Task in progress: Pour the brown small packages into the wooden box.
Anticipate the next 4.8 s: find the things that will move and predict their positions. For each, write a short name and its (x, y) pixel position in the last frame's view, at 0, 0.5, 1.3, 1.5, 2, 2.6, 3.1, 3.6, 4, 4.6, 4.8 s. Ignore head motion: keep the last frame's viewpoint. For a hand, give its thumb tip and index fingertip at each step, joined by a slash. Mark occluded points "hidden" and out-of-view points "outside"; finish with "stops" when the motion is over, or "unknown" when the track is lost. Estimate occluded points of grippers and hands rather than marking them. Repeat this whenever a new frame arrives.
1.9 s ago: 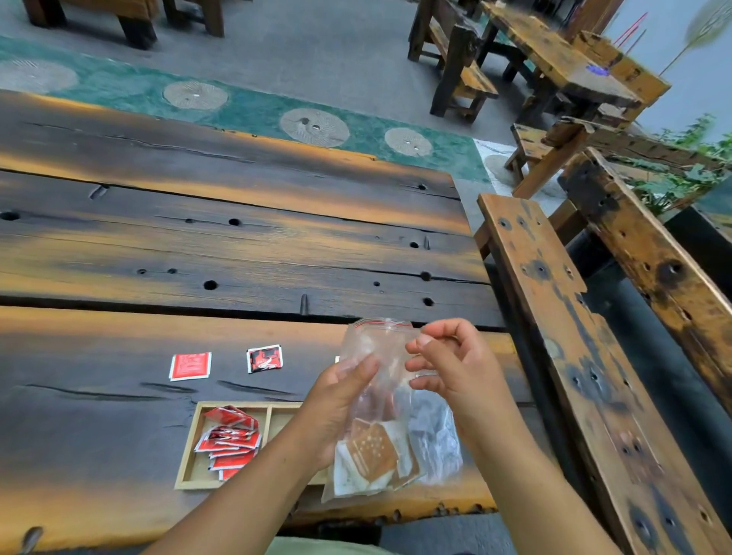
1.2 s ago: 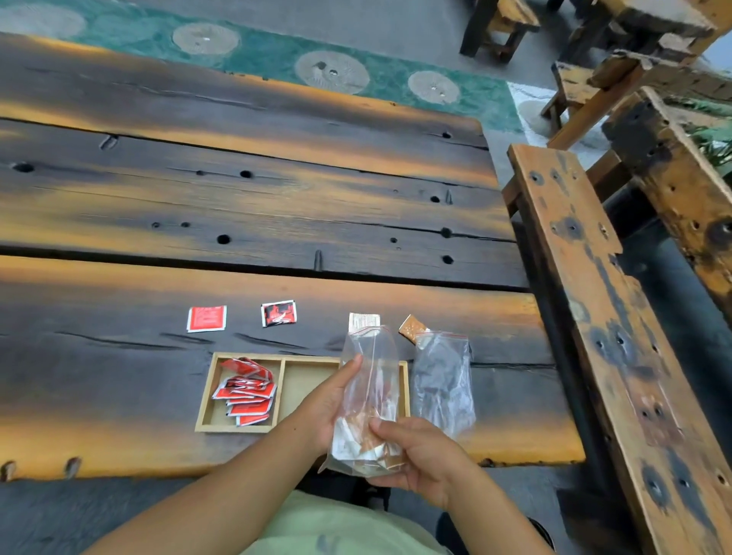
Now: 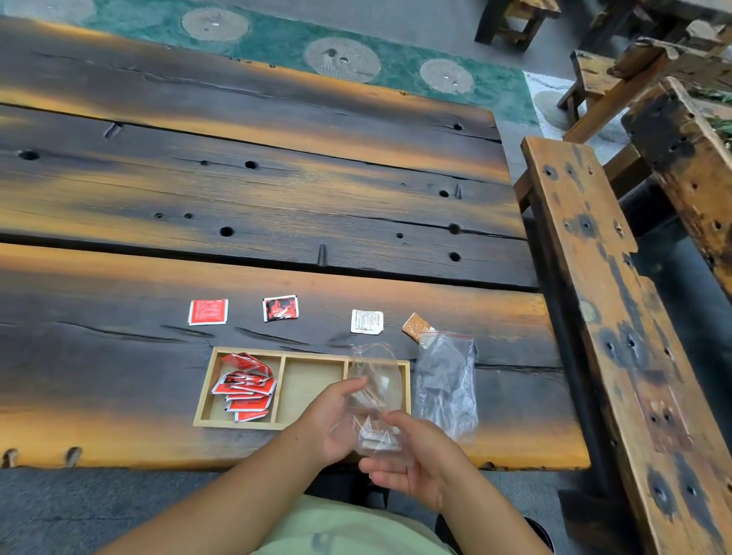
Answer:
clear zip bag with red seal: (377, 406) (374, 401) (380, 409) (389, 403) (440, 379) (441, 380) (452, 394) (488, 394) (489, 392) (497, 393) (498, 389)
clear zip bag with red seal: (445, 385) (445, 385) (445, 385) (445, 385) (445, 385) (445, 385) (462, 395) (497, 398) (493, 398) (500, 398) (501, 393)
bunch of brown and white packets: (375, 426) (372, 401) hidden hidden hidden (376, 394) stops
left hand: (373, 383)/(385, 387) (373, 372)/(387, 376) (379, 378)/(394, 386) (386, 368)/(404, 381) (436, 368)/(430, 362) (435, 373)/(439, 371) (452, 389)/(453, 386) (497, 382)/(484, 376) (481, 381)/(473, 376) (499, 394)/(474, 373) (480, 397)/(464, 374)
right hand: (376, 414)/(371, 422) (386, 407)/(377, 416) (399, 418)/(388, 424) (413, 429)/(401, 419) (471, 416)/(470, 413) (474, 370)/(479, 376) (472, 389)/(475, 402) (516, 377)/(525, 394) (518, 392)/(534, 402) (519, 400)/(543, 378) (510, 400)/(524, 378)

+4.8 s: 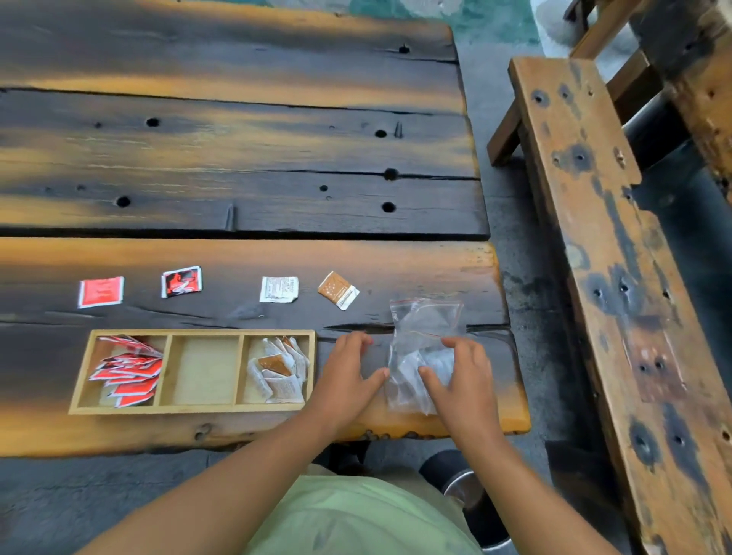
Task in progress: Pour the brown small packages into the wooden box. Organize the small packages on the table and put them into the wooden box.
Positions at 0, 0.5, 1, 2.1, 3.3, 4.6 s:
clear zip bag with red seal: (423, 354) (438, 350) stops
clear zip bag with red seal: (424, 358) (440, 354) stops
pile of red packets: (128, 371) (128, 371) (128, 371) (128, 371) (141, 375) (154, 371)
left hand: (387, 366)/(374, 341) (274, 380)/(277, 368) (263, 384)/(276, 341) (265, 369)/(274, 351) (115, 392)/(127, 362) (119, 382)/(127, 357)
right hand: (423, 367)/(443, 341) (292, 375)/(300, 362) (271, 385)/(283, 349) (284, 368)/(288, 346) (135, 401)/(136, 363) (146, 377)/(143, 359)

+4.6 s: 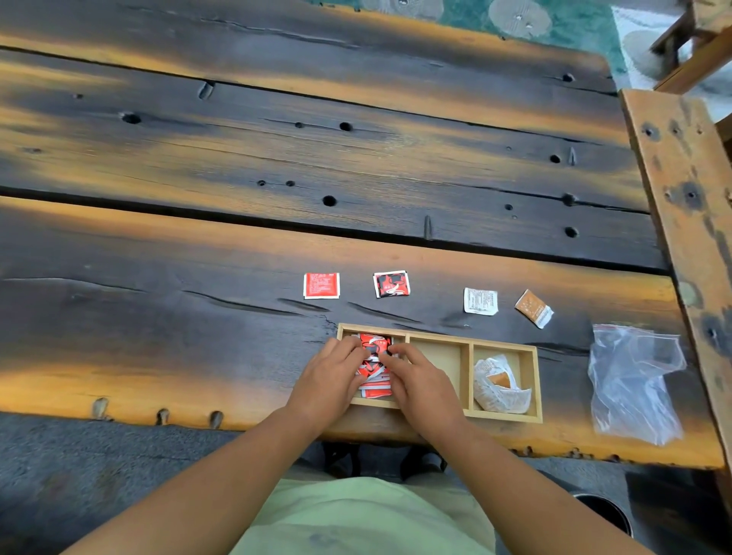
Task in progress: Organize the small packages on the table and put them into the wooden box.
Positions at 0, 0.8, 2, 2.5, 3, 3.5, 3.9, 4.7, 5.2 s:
red packet: (321, 285) (330, 284) (361, 359) stops
red and black packet: (391, 284) (387, 283) (390, 367) stops
white printed packet: (480, 301) (480, 301) (480, 301) (480, 301) (480, 301) (480, 301) (487, 301) (505, 321) (501, 367)
brown packet: (534, 308) (534, 308) (534, 308) (534, 308) (534, 308) (530, 302) (518, 311) (534, 335) (511, 376)
left hand: (364, 375)/(369, 352) (328, 282)/(328, 271) (356, 352)/(345, 351) (357, 354)/(335, 342) (380, 334)/(369, 326) (465, 295)/(464, 288) (478, 304)/(474, 285) (499, 317)/(498, 325) (484, 370)/(488, 369)
right hand: (392, 373)/(380, 356) (386, 284)/(390, 265) (394, 367)/(403, 382) (389, 358)/(410, 381) (446, 341)/(456, 357) (541, 311)/(555, 319) (535, 307)/(549, 297) (540, 332)/(551, 342) (522, 375)/(531, 384)

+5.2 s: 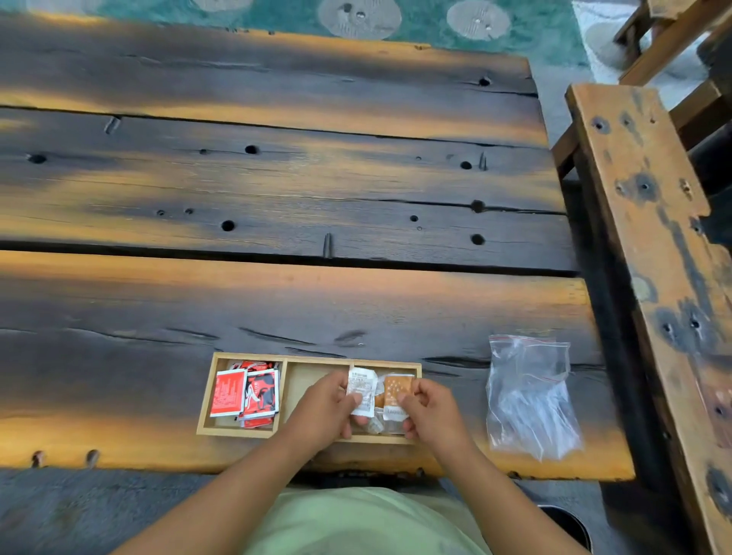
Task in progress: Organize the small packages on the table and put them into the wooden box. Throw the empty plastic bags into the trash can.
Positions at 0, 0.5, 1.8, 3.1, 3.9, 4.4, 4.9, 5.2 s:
clear zip bag with red seal: (531, 396) (531, 396) (531, 396) (522, 418) (477, 416) (604, 537) outside outside
clear zip bag with red seal: (533, 400) (533, 400) (533, 400) (523, 423) (477, 422) (602, 541) outside outside
white printed packet: (361, 391) (370, 397) (396, 413) (396, 413) (396, 413) (396, 413) hidden hidden
left hand: (356, 393)/(360, 393) (371, 399)/(351, 404) (429, 400)/(408, 403) (518, 406)/(517, 413) (461, 387)/(447, 409) (582, 501)/(571, 510) outside outside
right hand: (400, 396)/(405, 405) (401, 397)/(420, 402) (477, 413)/(488, 425) (552, 407)/(555, 416) (514, 421)/(505, 422) outside outside outside

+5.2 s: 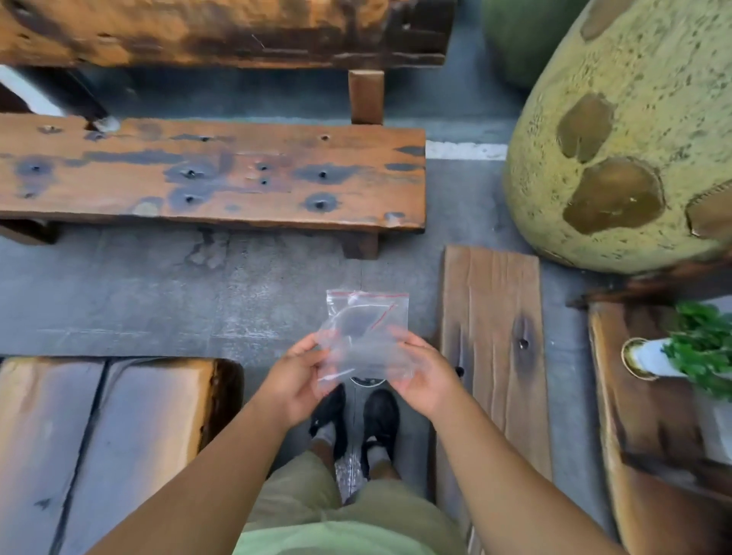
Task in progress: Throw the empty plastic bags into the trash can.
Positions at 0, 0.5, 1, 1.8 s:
clear zip bag with red seal: (366, 338) (349, 345) (360, 351) (367, 345)
clear zip bag with red seal: (368, 340) (350, 347) (361, 352) (367, 346)
left hand: (332, 356)/(343, 338) (322, 336)/(326, 337) (346, 350)/(345, 337) (358, 338)/(345, 329)
right hand: (388, 357)/(378, 340) (386, 335)/(376, 339) (379, 358)/(375, 333) (381, 341)/(390, 335)

